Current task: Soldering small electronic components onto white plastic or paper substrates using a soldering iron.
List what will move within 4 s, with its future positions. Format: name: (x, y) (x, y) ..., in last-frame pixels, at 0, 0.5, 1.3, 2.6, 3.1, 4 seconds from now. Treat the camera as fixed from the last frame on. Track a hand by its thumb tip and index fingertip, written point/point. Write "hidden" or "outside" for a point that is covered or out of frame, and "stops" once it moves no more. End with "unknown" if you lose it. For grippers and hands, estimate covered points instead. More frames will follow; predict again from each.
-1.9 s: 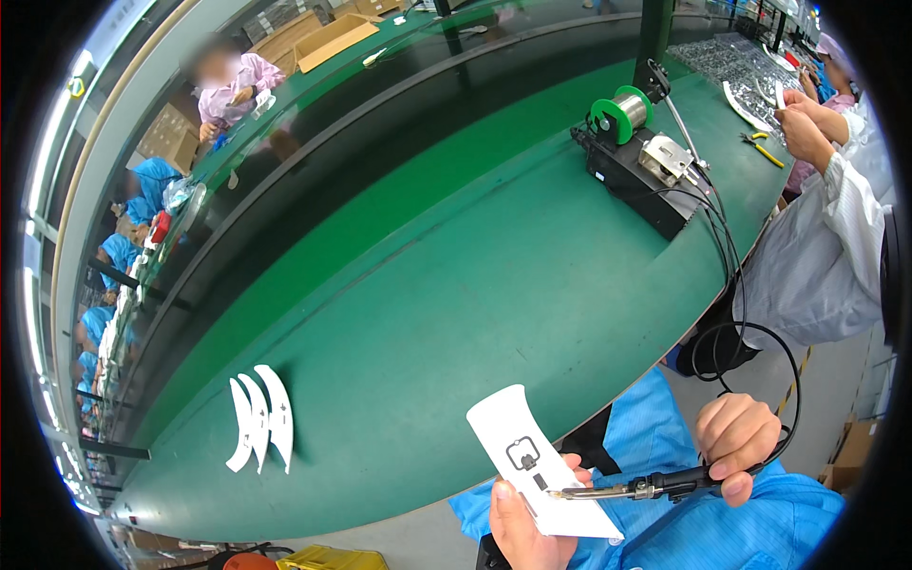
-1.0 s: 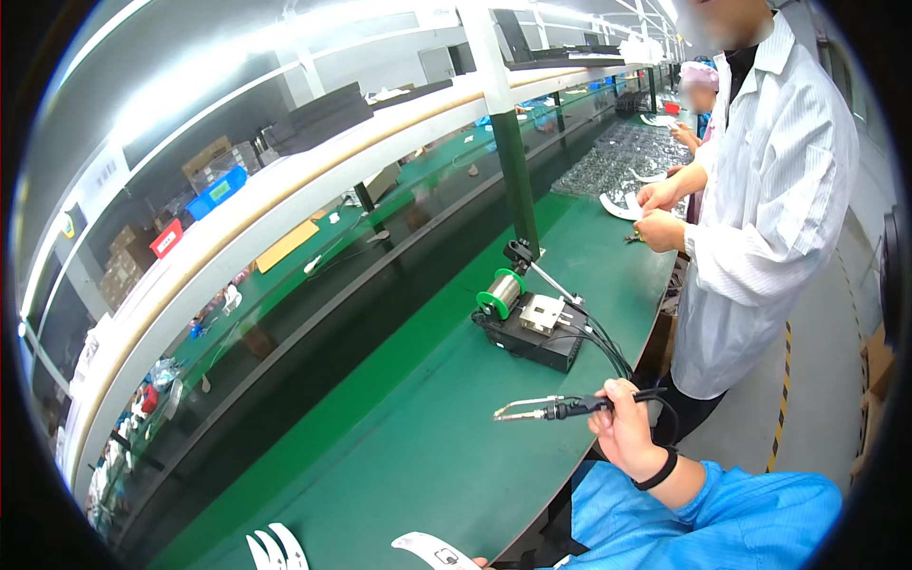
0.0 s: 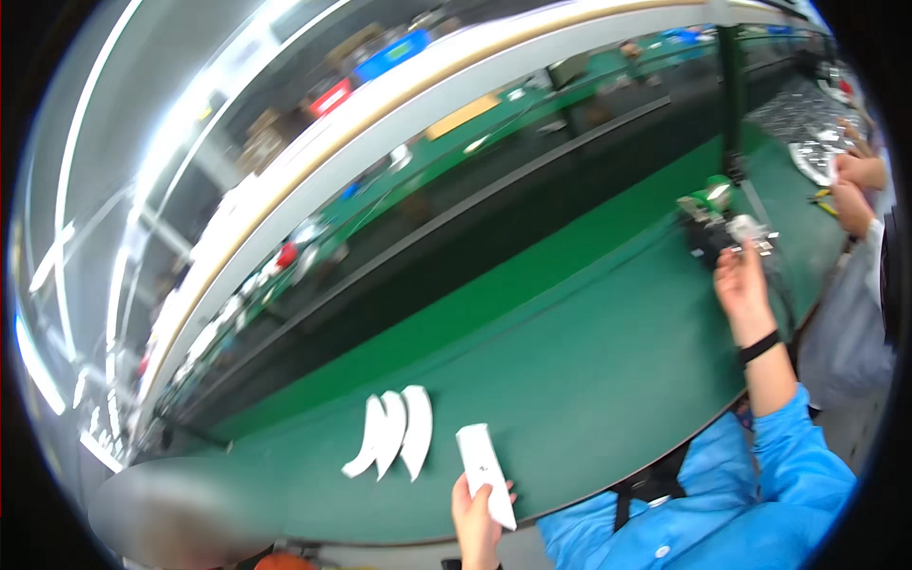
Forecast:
black soldering iron: (717, 234) (705, 243) (693, 255) stops
curved white plastic panel: (483, 472) (441, 442) hidden hidden hidden hidden
curved white plastic panel: hidden hidden (836, 165) (836, 165) (808, 210) (821, 235)
left hand: (485, 487)/(479, 473) (438, 463)/(418, 459) (417, 483)/(406, 482) (541, 473)/(543, 491) (541, 470)/(540, 488) (600, 456)/(602, 428)
right hand: (742, 239)/(731, 243) (737, 252)/(724, 257) (706, 285)/(701, 292) (810, 268)/(812, 262) (804, 253)/(806, 255) (757, 345)/(758, 343)

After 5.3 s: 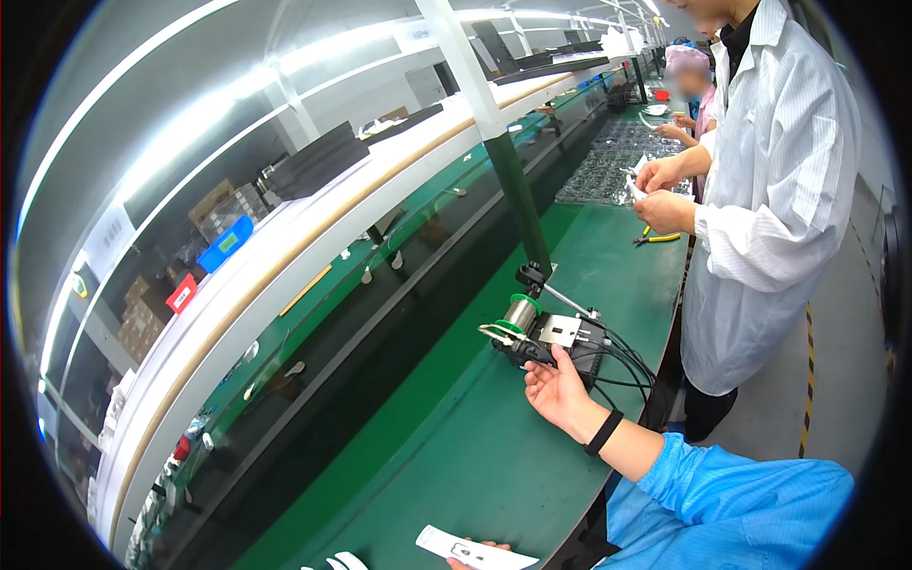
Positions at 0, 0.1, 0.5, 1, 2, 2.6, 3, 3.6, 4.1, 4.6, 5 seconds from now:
black soldering iron: (529, 351) (527, 349) (556, 468) (539, 471) (595, 515) (600, 505) (599, 498) (593, 513) (587, 524) (586, 502) (579, 501)
curved white plastic panel: (472, 553) (472, 552) (476, 551) (468, 543) (487, 560) (499, 555) (504, 553) (504, 550) (504, 550) (503, 548) (492, 558)
left hand: (449, 557)/(465, 541) (449, 557)/(465, 541) (463, 559)/(479, 549) (459, 559)/(476, 550) outside/(526, 559) outside/(527, 552) (502, 567)/(525, 555) (504, 559)/(527, 549) (503, 558)/(526, 548) (500, 560)/(520, 548) outside/(517, 558)
right hand: (556, 346)/(535, 359) (559, 344)/(537, 355) (587, 467)/(568, 455) (570, 469)/(548, 459) (649, 458)/(613, 490) (643, 451)/(609, 486) (641, 447)/(610, 478) (633, 480)/(600, 498) (620, 516)/(591, 510) (624, 472)/(592, 487) (620, 462)/(590, 484)

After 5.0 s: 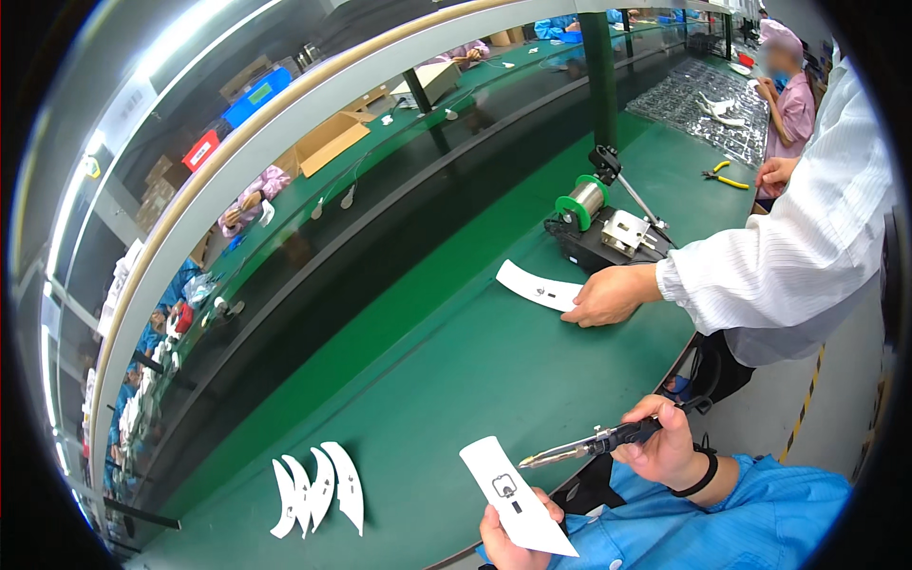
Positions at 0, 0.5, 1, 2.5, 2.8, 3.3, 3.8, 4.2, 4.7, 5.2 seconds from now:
black soldering iron: (613, 439) (616, 437) (627, 445) (631, 465) (632, 466) (635, 468) (632, 474) (632, 481) stops
curved white plastic panel: (510, 496) (510, 494) (512, 491) (538, 514) (543, 514) (540, 510) (539, 503) (543, 507) stops
left hand: (488, 505)/(524, 492) (490, 503)/(526, 489) (491, 498)/(523, 482) (505, 526)/(555, 502) (508, 526)/(560, 501) (507, 525)/(555, 497) (519, 522)/(546, 487) (526, 531)/(554, 496) (528, 532)/(561, 497) (528, 535)/(562, 496)
right hand: (671, 403)/(634, 421) (670, 402)/(636, 420) (668, 429)/(639, 428) (678, 451)/(650, 449) (679, 452)/(652, 451) (676, 461)/(652, 457) (677, 471)/(654, 459) (670, 482)/(651, 467) stops

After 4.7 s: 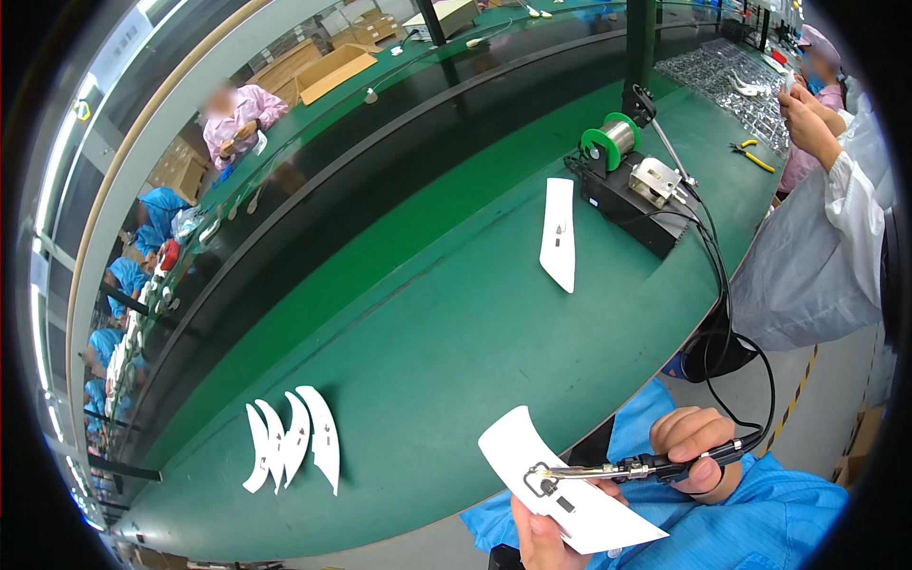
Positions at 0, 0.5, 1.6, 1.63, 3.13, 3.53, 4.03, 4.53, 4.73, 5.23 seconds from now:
left hand: (530, 520)/(568, 476) (532, 524)/(570, 476) (534, 522)/(559, 476) (535, 522)/(560, 475) (532, 524)/(567, 478) (533, 522)/(564, 477) (528, 524)/(562, 477) (496, 518)/(539, 477) (500, 519)/(535, 479) (504, 518)/(533, 483)

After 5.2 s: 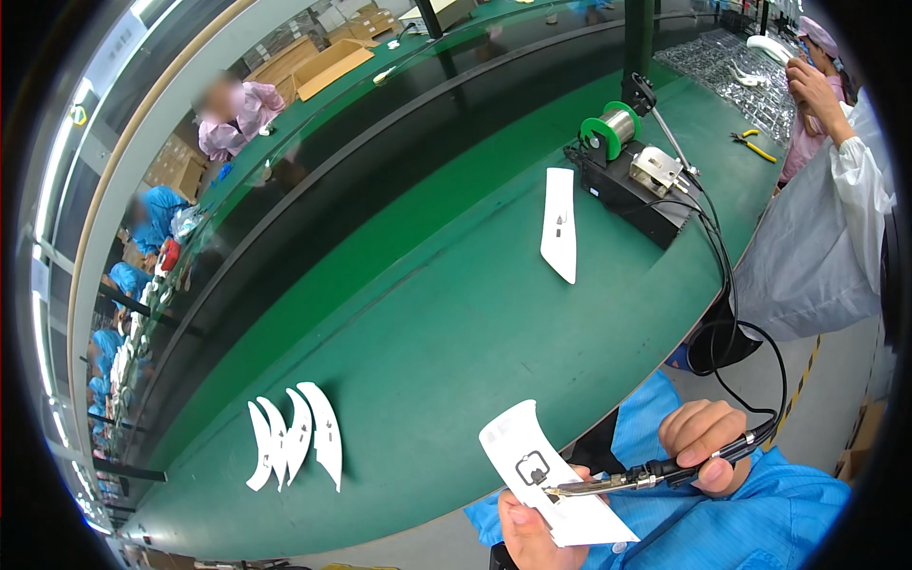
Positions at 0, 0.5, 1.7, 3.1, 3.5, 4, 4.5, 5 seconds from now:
curved white plastic panel: (540, 479) (539, 480) (540, 479) (537, 478) (537, 479) (535, 479) (532, 479) (516, 460)
left hand: (508, 514)/(537, 477) (506, 513)/(538, 479) (509, 509)/(539, 479) (515, 506)/(533, 484) (515, 505)/(532, 485) (514, 505)/(535, 482) (500, 510)/(534, 476) (478, 485)/(532, 451)
right hand: (707, 473)/(683, 459) (704, 474)/(682, 459) (704, 475)/(682, 463) (703, 473)/(685, 461) (702, 474)/(683, 461) (700, 473)/(683, 461) (705, 473)/(687, 460) (718, 486)/(698, 472)

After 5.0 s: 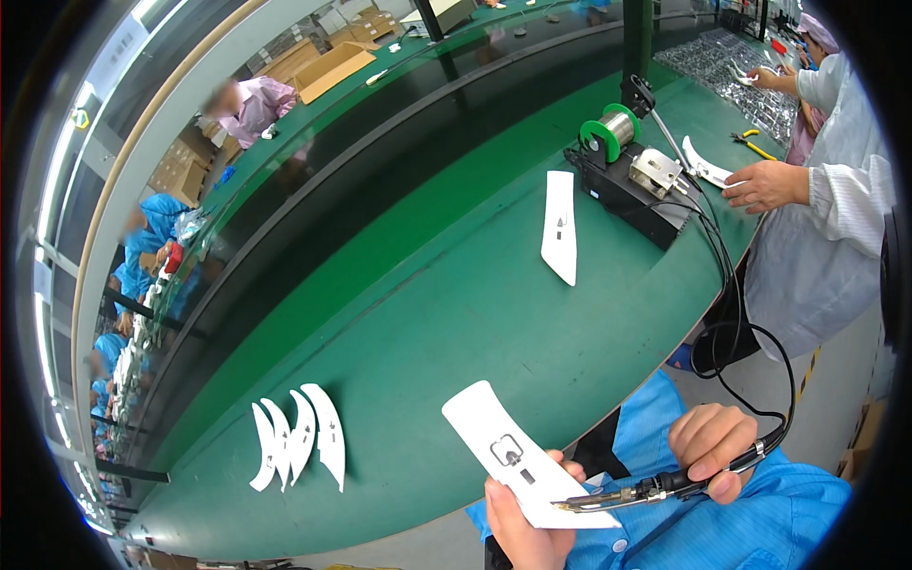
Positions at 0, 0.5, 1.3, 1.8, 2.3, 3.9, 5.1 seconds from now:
black soldering iron: (664, 487) (655, 480) (647, 482) (650, 484) (630, 490) hidden (635, 492)
curved white plastic panel: (514, 460) (508, 456) (517, 455) (489, 460) (499, 471) (505, 469) (507, 469)
left hand: (477, 485)/(530, 452) (489, 494)/(513, 451) (490, 492)/(517, 460) (472, 494)/(490, 470) (484, 507)/(502, 472) (489, 507)/(507, 473) (489, 508)/(509, 480)
right hand: (714, 486)/(694, 472) (691, 483)/(676, 470) (699, 491)/(684, 472) (694, 490)/(680, 470) (668, 499)/(654, 481) unknown

